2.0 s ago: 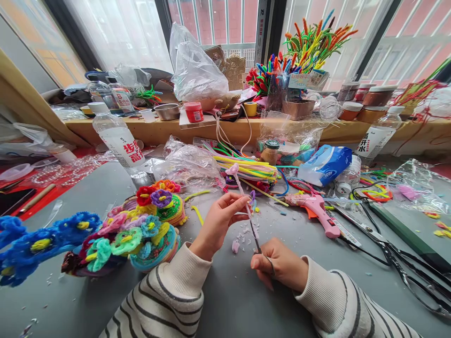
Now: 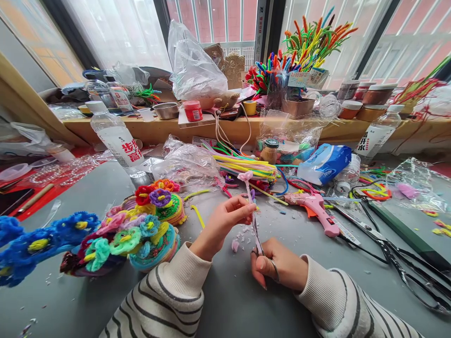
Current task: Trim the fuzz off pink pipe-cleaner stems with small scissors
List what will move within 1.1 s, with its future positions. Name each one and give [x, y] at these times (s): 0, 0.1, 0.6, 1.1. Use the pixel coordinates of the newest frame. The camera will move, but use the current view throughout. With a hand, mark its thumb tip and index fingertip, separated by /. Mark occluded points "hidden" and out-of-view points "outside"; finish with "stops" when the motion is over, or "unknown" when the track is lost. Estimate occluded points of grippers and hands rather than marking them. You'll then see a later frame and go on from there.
left hand: [257, 207]/[251, 215] [257, 207]/[251, 215] [254, 205]/[248, 213] [256, 209]/[252, 205]

